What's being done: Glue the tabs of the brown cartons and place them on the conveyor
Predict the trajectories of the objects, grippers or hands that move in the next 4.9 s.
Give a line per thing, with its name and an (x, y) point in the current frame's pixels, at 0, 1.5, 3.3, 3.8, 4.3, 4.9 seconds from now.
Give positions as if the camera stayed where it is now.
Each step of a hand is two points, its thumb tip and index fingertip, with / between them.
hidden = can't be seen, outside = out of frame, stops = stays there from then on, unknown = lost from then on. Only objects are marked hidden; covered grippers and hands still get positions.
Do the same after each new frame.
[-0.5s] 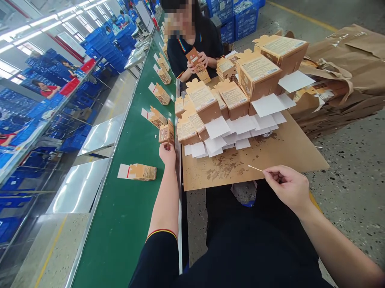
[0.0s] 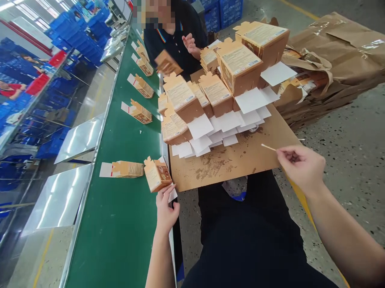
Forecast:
thin glue swab: (269, 148) (215, 175) (246, 166) (252, 165) (262, 152) (240, 165)
brown carton: (158, 174) (184, 169) (129, 130) stops
brown carton: hidden hidden (158, 126) (129, 118) (133, 109) (180, 173)
left hand: (172, 200)/(173, 188) (195, 171)/(179, 165) (118, 184)/(103, 184) (124, 107)/(134, 116) (135, 119)/(130, 120) (193, 182)/(183, 169)
right hand: (276, 153)/(275, 154) (221, 175)/(220, 181) (252, 167)/(251, 173) (262, 168)/(260, 174) (271, 154)/(268, 158) (261, 127)/(259, 130)

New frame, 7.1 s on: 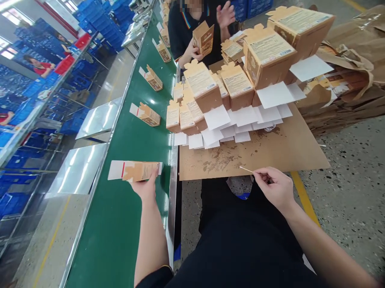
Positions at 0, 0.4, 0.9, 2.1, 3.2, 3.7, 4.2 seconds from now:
thin glue swab: (247, 170) (247, 167) (251, 164) hidden (226, 169) (241, 175) (245, 171)
brown carton: (141, 171) (140, 168) (154, 95) stops
brown carton: (173, 117) (173, 117) (173, 117) (178, 163) (199, 161) (204, 165) hidden
left hand: (159, 168)/(140, 166) (161, 168)/(142, 167) (161, 163)/(138, 164) (184, 169)/(177, 153) (209, 169)/(194, 159) (214, 173)/(195, 162) unknown
right hand: (255, 172)/(254, 178) (255, 169)/(253, 174) (261, 166)/(260, 171) (277, 127)/(273, 130) (232, 171)/(231, 177) (249, 178)/(247, 184) (253, 174)/(251, 180)

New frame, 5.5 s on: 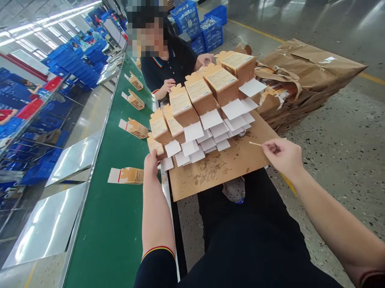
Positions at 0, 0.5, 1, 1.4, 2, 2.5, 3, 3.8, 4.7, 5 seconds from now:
thin glue swab: (256, 144) (246, 152) (237, 161) (211, 184) (222, 175) (227, 174) (231, 166) (243, 165) (248, 148) (250, 143)
brown carton: (156, 147) (157, 185) (178, 179) (182, 177) (189, 177) (192, 177) (130, 200) (131, 163) stops
brown carton: hidden hidden hidden hidden hidden hidden (161, 134) (161, 135) (184, 183) (185, 180)
left hand: (156, 148)/(157, 151) (168, 190)/(159, 178) (192, 181)/(178, 175) (196, 181)/(183, 177) (203, 182)/(183, 178) (205, 182)/(187, 176) (148, 192)/(123, 202) (151, 134)/(156, 136) (188, 189)/(180, 177) (191, 183)/(179, 173)
right hand: (263, 147)/(261, 148) (249, 132)/(245, 134) (244, 162)/(244, 163) (215, 183)/(216, 189) (229, 176)/(228, 181) (232, 174)/(233, 180) (236, 166)/(238, 172) (248, 165)/(250, 169) (244, 132)/(248, 134) (254, 146)/(254, 149)

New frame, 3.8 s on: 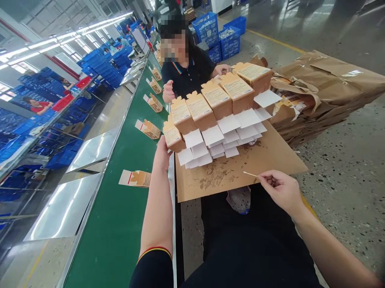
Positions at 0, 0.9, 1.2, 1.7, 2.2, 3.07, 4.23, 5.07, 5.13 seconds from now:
thin glue swab: (251, 174) (258, 158) (260, 153) (220, 189) (232, 182) (240, 176) (262, 143) (222, 186) (220, 189)
brown carton: (173, 136) (189, 185) (191, 182) (189, 180) (200, 183) (141, 191) (152, 142) stops
brown carton: hidden hidden hidden hidden hidden (178, 143) (161, 160) (189, 178) (190, 178)
left hand: (164, 135)/(168, 136) (193, 192)/(186, 178) (197, 186)/(185, 174) (198, 184)/(184, 175) (211, 188)/(192, 182) (158, 188)/(136, 194) (160, 164)/(162, 158) (198, 183)/(186, 174) (198, 183)/(186, 174)
right hand: (256, 175)/(258, 180) (255, 140)/(259, 143) (265, 156)/(264, 159) (224, 190)/(226, 197) (237, 183)/(237, 188) (247, 177)/(247, 183) (265, 144)/(267, 146) (234, 186)/(233, 190) (227, 191)/(227, 197)

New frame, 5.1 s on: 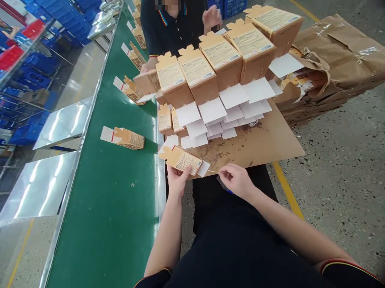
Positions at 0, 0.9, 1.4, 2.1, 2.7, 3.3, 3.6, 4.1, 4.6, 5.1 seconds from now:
thin glue swab: (214, 171) (227, 166) (229, 168) (235, 157) (242, 156) (230, 163) (224, 167) (214, 173) (218, 167) (231, 169)
brown carton: (182, 161) (193, 166) (195, 167) (130, 171) (126, 96) stops
brown carton: hidden hidden hidden (170, 113) (168, 113) (170, 164) (185, 161) (191, 160) (195, 162) (198, 164)
left hand: (191, 166)/(178, 156) (204, 173)/(189, 164) (205, 172)/(190, 164) (146, 172)/(126, 172) (170, 109)/(170, 116) (178, 170)/(171, 158) (197, 167)/(182, 155) (201, 168)/(185, 157) (204, 171)/(190, 161) (206, 172)/(193, 164)
right hand: (221, 174)/(220, 179) (233, 167)/(233, 174) (236, 169)/(235, 175) (242, 158)/(242, 164) (250, 157)/(248, 162) (262, 123)/(260, 126) (262, 124)/(259, 127) (220, 174)/(220, 180) (225, 168)/(224, 174) (238, 171)/(236, 177)

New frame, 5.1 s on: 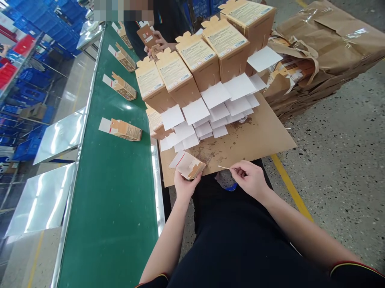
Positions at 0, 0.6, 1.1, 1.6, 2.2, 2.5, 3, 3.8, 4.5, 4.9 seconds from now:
thin glue swab: (224, 167) (231, 161) (237, 154) (251, 154) (238, 149) (236, 149) (240, 150) (150, 197) (162, 187) (254, 127)
brown carton: (189, 166) (127, 176) (108, 168) stops
brown carton: (156, 122) (156, 122) (156, 122) (156, 122) (157, 177) (154, 176) (144, 178) (161, 214) (160, 199) (153, 175)
left hand: (202, 172)/(187, 165) (155, 171)/(132, 174) (129, 164)/(119, 164) (159, 129)/(160, 129) (165, 197)/(149, 164) (173, 189)/(151, 167) (165, 190)/(141, 171) (179, 226)/(169, 192) (165, 207)/(165, 184) (173, 181)/(161, 168)
right hand: (231, 169)/(231, 175) (236, 162)/(236, 168) (243, 155)/(242, 159) (257, 155)/(257, 160) (245, 152)/(246, 153) (243, 151)/(244, 152) (245, 151)/(247, 152) (159, 191)/(160, 194) (169, 182)/(170, 185) (257, 128)/(258, 133)

